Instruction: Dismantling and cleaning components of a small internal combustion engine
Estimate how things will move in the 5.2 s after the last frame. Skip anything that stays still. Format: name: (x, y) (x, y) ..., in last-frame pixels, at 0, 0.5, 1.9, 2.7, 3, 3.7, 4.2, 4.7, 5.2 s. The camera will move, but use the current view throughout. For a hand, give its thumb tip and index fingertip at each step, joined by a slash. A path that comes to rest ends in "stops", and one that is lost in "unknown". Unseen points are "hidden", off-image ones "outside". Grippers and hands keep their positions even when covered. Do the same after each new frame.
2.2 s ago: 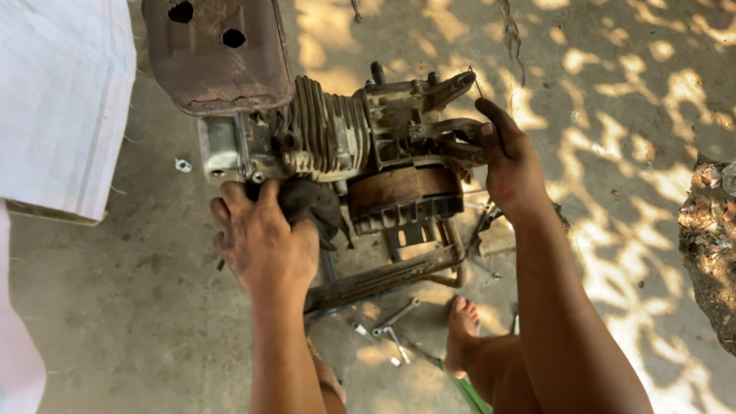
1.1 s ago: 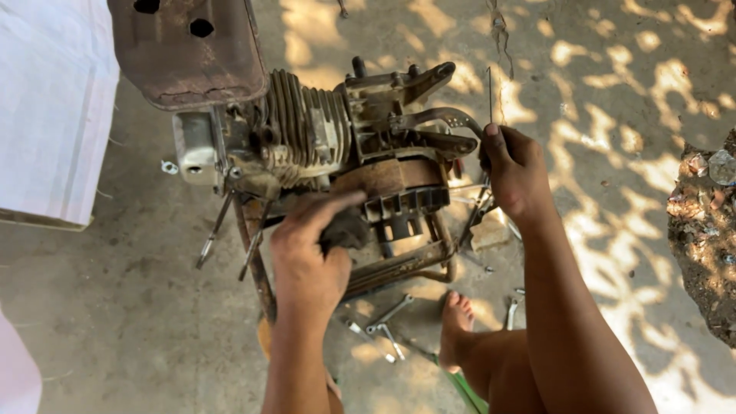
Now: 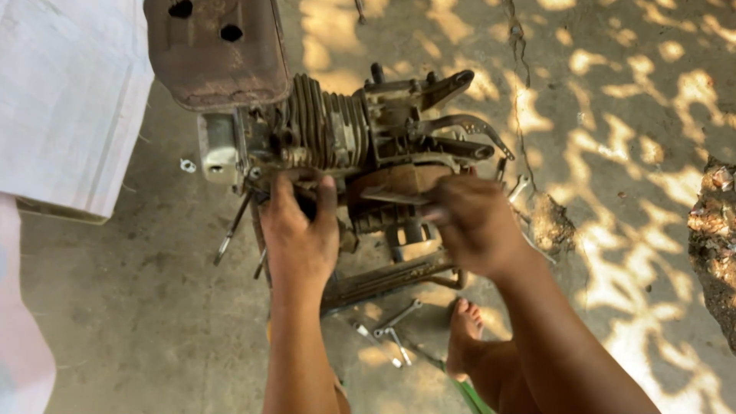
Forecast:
dark greasy rag: (308, 205) (314, 209) (361, 223) (338, 225) (337, 233) (316, 197) (409, 270) (421, 256) (424, 261)
thin metal linkage rod: hidden hidden hidden hidden hidden hidden (581, 154) (552, 163) (507, 179)
curved metal governor arm: (466, 122) (466, 122) (457, 123) (431, 160) (422, 161) (441, 156) (447, 152) stops
left hand: (321, 176)/(311, 184) (329, 181)/(324, 185) (350, 169)/(302, 119) (341, 173)/(319, 146) (339, 169)/(317, 158) (331, 163)/(326, 175) (407, 215)/(416, 214) (430, 206)/(427, 240) (431, 210)/(430, 244)
right hand: (427, 214)/(430, 219) (474, 150)/(462, 157) (473, 152)/(476, 179) (432, 224)/(452, 221) (409, 219)/(425, 207) (423, 208)/(425, 204) (589, 136)/(541, 190) (546, 142)/(510, 189) (485, 155)/(473, 205)

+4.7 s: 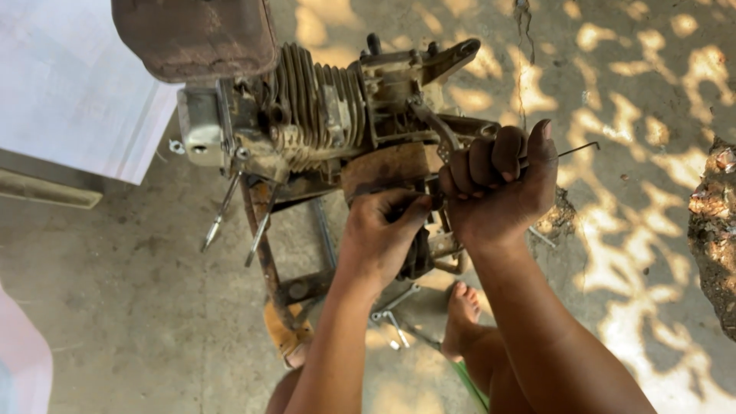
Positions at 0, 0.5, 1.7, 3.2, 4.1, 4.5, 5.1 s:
dark greasy rag: (415, 253) (418, 257) (350, 239) (373, 241) (341, 238) hidden hidden
thin metal linkage rod: (563, 153) (512, 171) (406, 193) (420, 194) (457, 176) (457, 172) (453, 178)
curved metal governor arm: (446, 136) (446, 136) (454, 127) (452, 120) (472, 97) (472, 104) (470, 103)
left hand: (427, 198)/(423, 235) (427, 202)/(425, 239) (335, 176)/(340, 212) (358, 179)/(367, 205) (420, 181)/(418, 176) (419, 173)/(434, 194) (425, 177)/(438, 206)
right hand: (558, 129)/(515, 181) (489, 143)/(473, 198) (503, 109)/(491, 132) (482, 114)/(487, 124) (529, 111)/(520, 128) (529, 121)/(492, 111) (501, 118)/(488, 115)

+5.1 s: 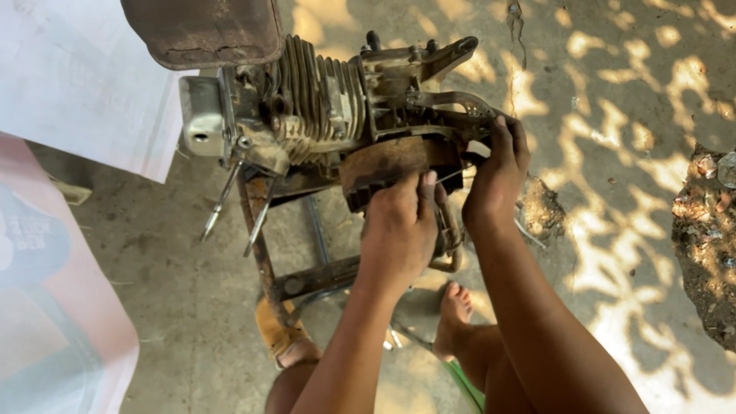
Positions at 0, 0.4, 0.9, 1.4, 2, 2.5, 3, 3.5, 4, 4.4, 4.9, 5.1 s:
small engine with rusty muffler: (333, 100) (333, 100) (324, 105) (301, 94) (304, 93) (302, 101) (300, 109) (294, 84) (294, 74) (283, 87) (274, 58) (274, 58)
dark greasy rag: hidden hidden hidden (262, 224) (276, 245) (314, 307) (331, 303) (328, 303) (299, 320) (264, 323) (267, 340) (284, 314)
thin metal linkage rod: (450, 176) (438, 177) (376, 190) (302, 206) (327, 210) hidden hidden hidden hidden hidden hidden hidden
curved metal governor arm: (466, 102) (461, 107) (422, 124) (394, 128) stops
left hand: (422, 174)/(435, 203) (406, 174)/(420, 206) (317, 194)/(329, 214) (274, 198)/(282, 230) (298, 225)/(302, 263) (330, 246)/(318, 259) (343, 267)/(331, 258) (342, 261)/(351, 273) (317, 280)/(323, 281) (180, 272)/(193, 316) (143, 333)/(195, 326) (198, 312)/(229, 286)
right hand: (496, 117)/(483, 114) (481, 133)/(495, 106) (364, 194)/(363, 178) (297, 210)/(314, 174) (288, 228)/(292, 155) (282, 226)/(291, 170) (272, 229)/(297, 180) (273, 209)/(287, 159) (269, 203)/(281, 167) (256, 219)/(267, 193) (284, 265)/(257, 253) (306, 350)/(331, 322)

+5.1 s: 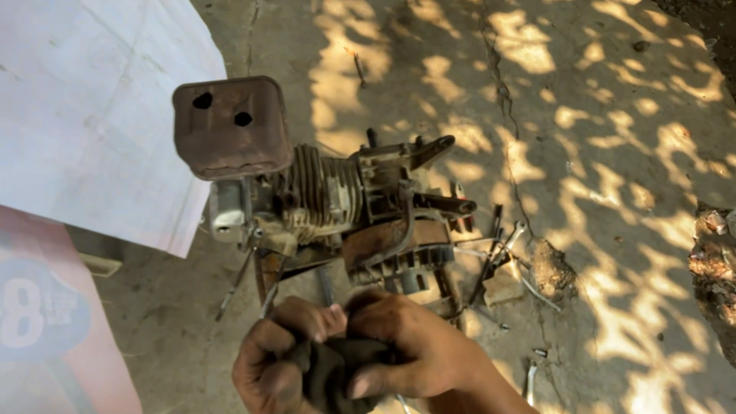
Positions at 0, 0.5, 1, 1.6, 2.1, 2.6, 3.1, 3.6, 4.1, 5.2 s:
small engine with rusty muffler: (331, 191) (331, 191) (359, 175) (347, 185) (348, 184) (337, 190) (339, 196) (343, 200) (348, 198) (342, 203)
dark greasy rag: (339, 370) (523, 205) (472, 199) (459, 227) (459, 215) (457, 225) (453, 216) (484, 201) (489, 220) (412, 205)
left hand: (280, 371)/(296, 349) (411, 291)/(407, 266) (428, 282)/(430, 243) (414, 266)/(403, 238) (404, 291)/(404, 278) (370, 242)/(374, 230) (393, 267)/(396, 253) (381, 247)/(387, 235) (382, 237)/(389, 231) (374, 280)/(366, 261)
right hand: (361, 399)/(372, 376) (545, 195)/(559, 165) (481, 187)/(467, 173) (461, 213)/(455, 224) (448, 191)/(448, 193) (441, 220)/(440, 224) (443, 207)/(441, 198) (507, 178)/(514, 164) (517, 208)/(511, 199) (408, 215)/(418, 167)

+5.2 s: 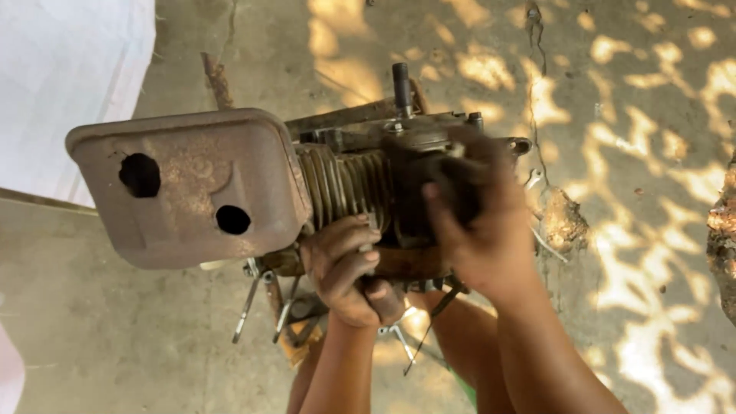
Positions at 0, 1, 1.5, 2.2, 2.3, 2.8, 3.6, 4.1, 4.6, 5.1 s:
small engine with rusty muffler: (351, 195) (355, 178) (354, 182) (352, 174) (350, 172) (352, 171) (347, 170) (356, 176) stops
dark greasy rag: (437, 184) (469, 231) (487, 230) (484, 227) (482, 228) (474, 229) (423, 165) (431, 175) (445, 169) (449, 164)
left hand: (382, 288)/(372, 256) (363, 238)/(353, 193) (348, 256)/(352, 221) (333, 219)/(342, 188) (348, 215)/(342, 194) (360, 202)/(330, 195) (395, 212)/(398, 212) (400, 223)/(404, 221) stops
right hand: (430, 196)/(453, 133) (396, 264)/(389, 191) (375, 255)/(381, 187) (388, 286)/(372, 203) (403, 279)/(382, 211) (390, 269)/(383, 198) (430, 165)/(409, 142) (436, 174)/(421, 155) (420, 156)/(432, 164) (442, 156)/(440, 142)

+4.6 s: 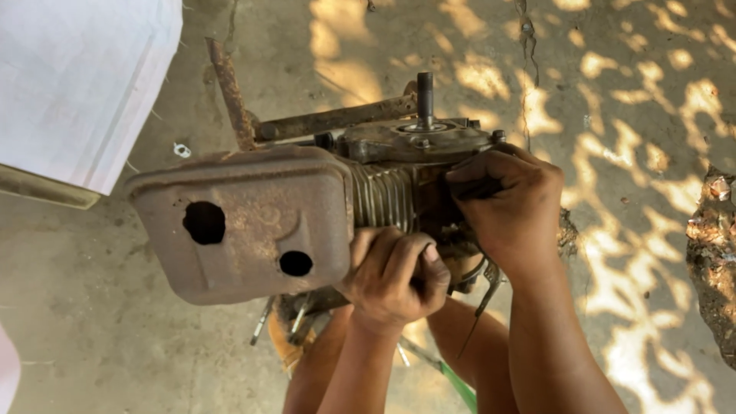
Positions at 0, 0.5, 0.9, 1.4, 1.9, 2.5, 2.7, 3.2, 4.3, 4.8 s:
small engine with rusty muffler: (379, 201) (381, 200) (381, 199) (385, 200) (385, 196) (384, 198) (384, 200) (382, 199) (370, 198) (368, 218)
dark greasy rag: (469, 191) (472, 185) (487, 177) (488, 178) (487, 181) (483, 184) (470, 187) (472, 188) (523, 196) (471, 197)
left hand: (428, 247)/(427, 248) (431, 244)/(431, 245) (433, 242)/(433, 244) (432, 244)/(434, 246) (429, 242)/(429, 243) (431, 242)/(432, 242) (431, 242)/(431, 244) (428, 243)/(429, 245) (414, 240)/(417, 245) (420, 268)/(419, 265)
right hand: (444, 176)/(456, 185) (465, 177)/(465, 163) (476, 165)/(480, 158) (477, 172)/(473, 156) (492, 184)/(474, 162) (469, 174)/(471, 166) (461, 183)/(456, 167) (463, 183)/(460, 170) (524, 168)/(541, 173) (446, 194)/(459, 184)

